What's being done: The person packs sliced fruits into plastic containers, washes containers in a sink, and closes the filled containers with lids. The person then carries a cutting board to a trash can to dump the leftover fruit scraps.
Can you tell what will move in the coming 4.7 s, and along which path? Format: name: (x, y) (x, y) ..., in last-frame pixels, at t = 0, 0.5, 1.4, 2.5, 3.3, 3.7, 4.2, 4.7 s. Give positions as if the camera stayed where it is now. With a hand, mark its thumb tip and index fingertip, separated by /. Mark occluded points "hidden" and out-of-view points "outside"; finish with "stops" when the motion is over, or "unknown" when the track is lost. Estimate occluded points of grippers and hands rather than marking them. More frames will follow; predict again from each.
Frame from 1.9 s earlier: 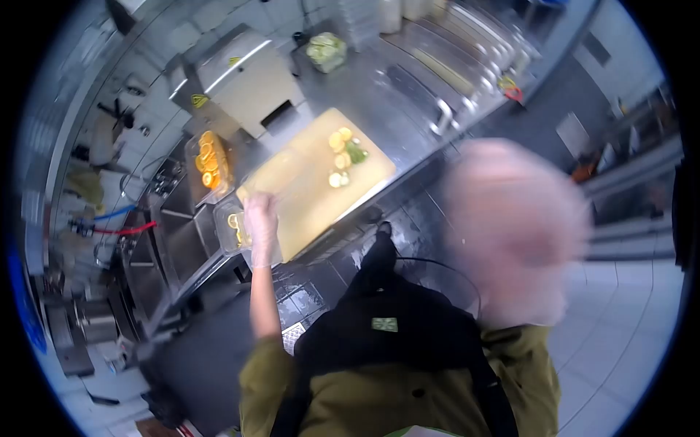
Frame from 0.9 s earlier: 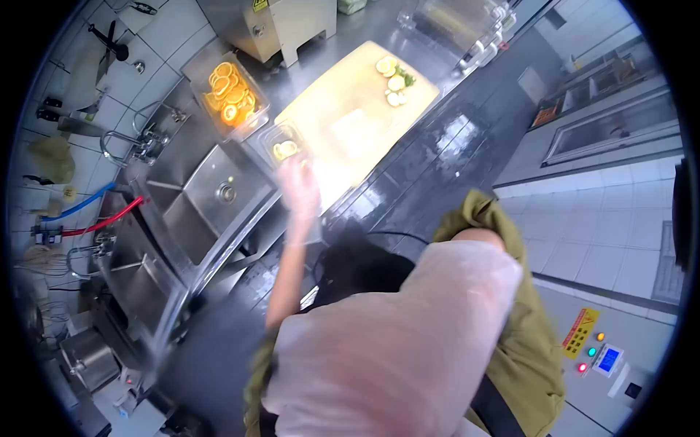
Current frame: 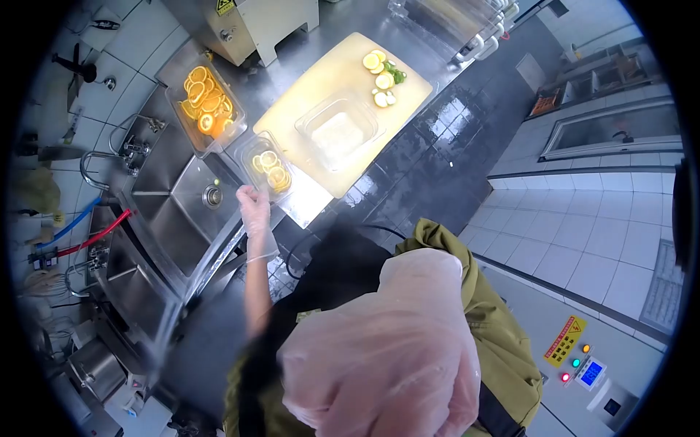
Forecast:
small clear container of lemon slices: (268, 169) (264, 138) (331, 66) stops
chrome faucet handle: (139, 147) (139, 147) (139, 147) (129, 152) (114, 159) (138, 148) stops
left hand: (264, 185)/(252, 190) (246, 157)/(246, 163) (236, 113)/(237, 108) (146, 151)/(139, 148) (134, 212)/(139, 208) (123, 195)/(131, 188) (148, 216)/(145, 222) (160, 205)/(159, 208)
right hand: outside/(386, 431) (528, 333)/(494, 353) (375, 281)/(359, 299) (128, 158)/(127, 162) (127, 195)/(129, 196) (143, 151)/(143, 156) (145, 175)/(145, 175) (167, 195)/(170, 195)

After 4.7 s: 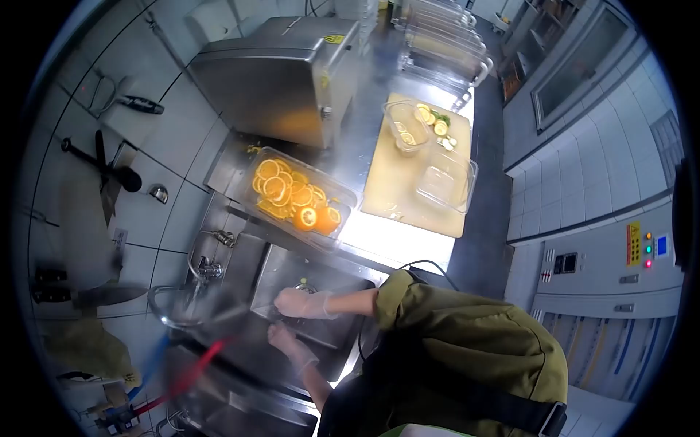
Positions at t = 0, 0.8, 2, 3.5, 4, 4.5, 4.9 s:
large clear rectangular tub: (299, 198) (299, 198) (299, 198) (351, 224) stops
pair of orange end pieces: (316, 219) (316, 219) (316, 219) (316, 219) (377, 243) (391, 233) (409, 212)
left hand: (280, 322)/(282, 326) (269, 334)/(259, 329) (456, 269)/(450, 268) (378, 250)/(366, 245) (389, 247)/(381, 229) (402, 242)/(406, 236) (422, 222)/(414, 209)
right hand: (281, 309)/(283, 308) (279, 351)/(294, 348) (421, 228)/(404, 221) (438, 229)/(428, 221) (448, 225)/(440, 217) (449, 227)/(438, 223) (461, 226)/(451, 222)

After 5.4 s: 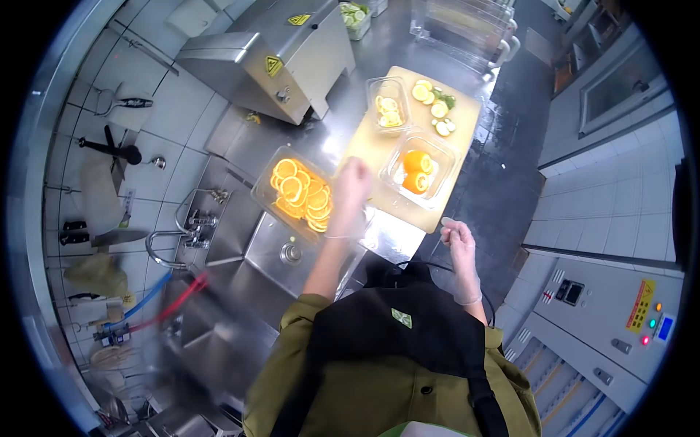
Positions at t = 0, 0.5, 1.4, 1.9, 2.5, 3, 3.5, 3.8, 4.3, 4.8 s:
square clear plastic container: (418, 170) (418, 170) (418, 175) (412, 182) stops
handful of orange slices: (297, 192) (302, 196) (294, 210) (401, 178) (410, 180) (410, 186) stops
left hand: (370, 172)/(360, 165) (334, 210)/(306, 174) (292, 207)/(296, 191) (405, 180)/(411, 165) (421, 202)/(419, 188) (322, 184)/(288, 157) (319, 182)/(296, 161) (317, 180)/(300, 166) (293, 180)/(284, 170) (285, 187)/(280, 179)
right hand: (452, 230)/(444, 224) (432, 231)/(424, 227) (440, 192)/(441, 179) (436, 198)/(435, 186) (437, 202)/(434, 195) stops

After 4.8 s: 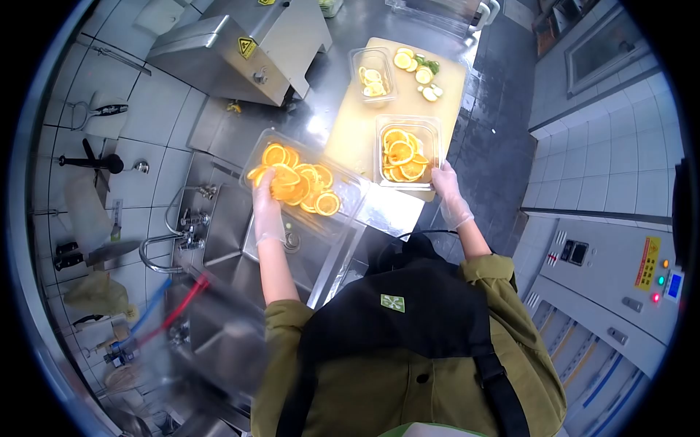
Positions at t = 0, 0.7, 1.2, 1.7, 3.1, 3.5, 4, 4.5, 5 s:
handful of orange slices: (279, 180) (412, 148) (411, 150) (409, 152) hidden hidden hidden hidden hidden
handful of orange slices: hidden (297, 186) (297, 186) (297, 182) (407, 148) (406, 149) stops
left hand: (273, 170)/(266, 164) (426, 153)/(413, 129) (418, 166)/(420, 161) (314, 198)/(298, 159) (407, 156)/(413, 139) (406, 172)/(404, 166) (415, 165)/(408, 147) (407, 159)/(402, 154) (322, 181)/(310, 165)

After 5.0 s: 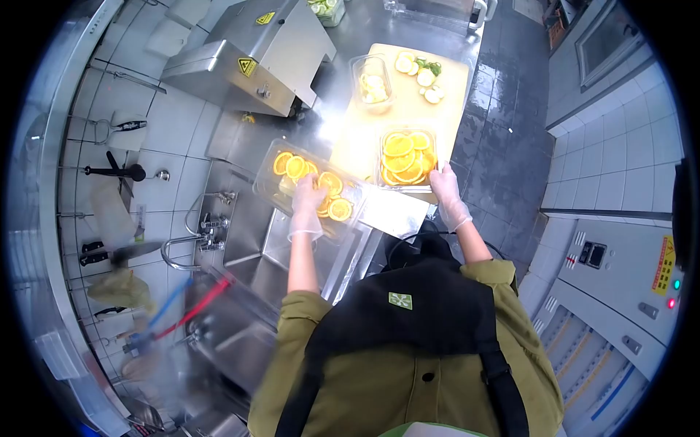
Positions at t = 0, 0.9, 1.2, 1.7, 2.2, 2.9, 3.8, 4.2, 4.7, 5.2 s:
handful of orange slices: (329, 197) (326, 202) (333, 203) (338, 203) (400, 156) (411, 162) stops
left hand: (328, 186)/(318, 171) (325, 202)/(317, 197) (339, 207)/(311, 188) (343, 206)/(341, 194) (404, 163)/(399, 146) (417, 175)/(417, 164) (416, 176)/(416, 168) (410, 168)/(407, 164) (354, 163)/(365, 158) (237, 247)/(242, 235)

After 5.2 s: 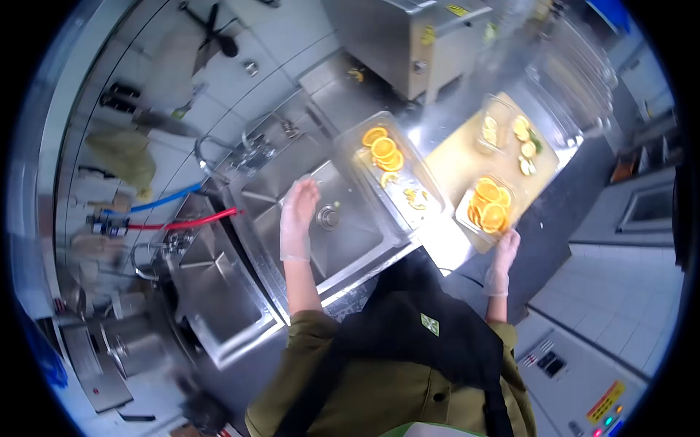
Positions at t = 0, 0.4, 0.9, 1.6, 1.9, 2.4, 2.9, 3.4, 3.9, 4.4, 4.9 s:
small stack of orange slices: (387, 153) (387, 153) (388, 153) (377, 151) (397, 147) (494, 194) stops
single orange slice: (375, 138) (375, 138) (375, 138) (375, 138) (375, 138) (375, 138) (374, 138) (378, 155) (385, 189) (386, 189) (484, 198)
left hand: (296, 188)/(308, 179) (305, 195)/(310, 191) (392, 166)/(382, 140) (384, 151)/(386, 140) (412, 154)/(408, 137) (491, 213)/(501, 195) (386, 140)/(387, 131) (382, 148)/(386, 143) (386, 184)/(389, 181) (386, 180)/(387, 178) (488, 198)/(483, 187)

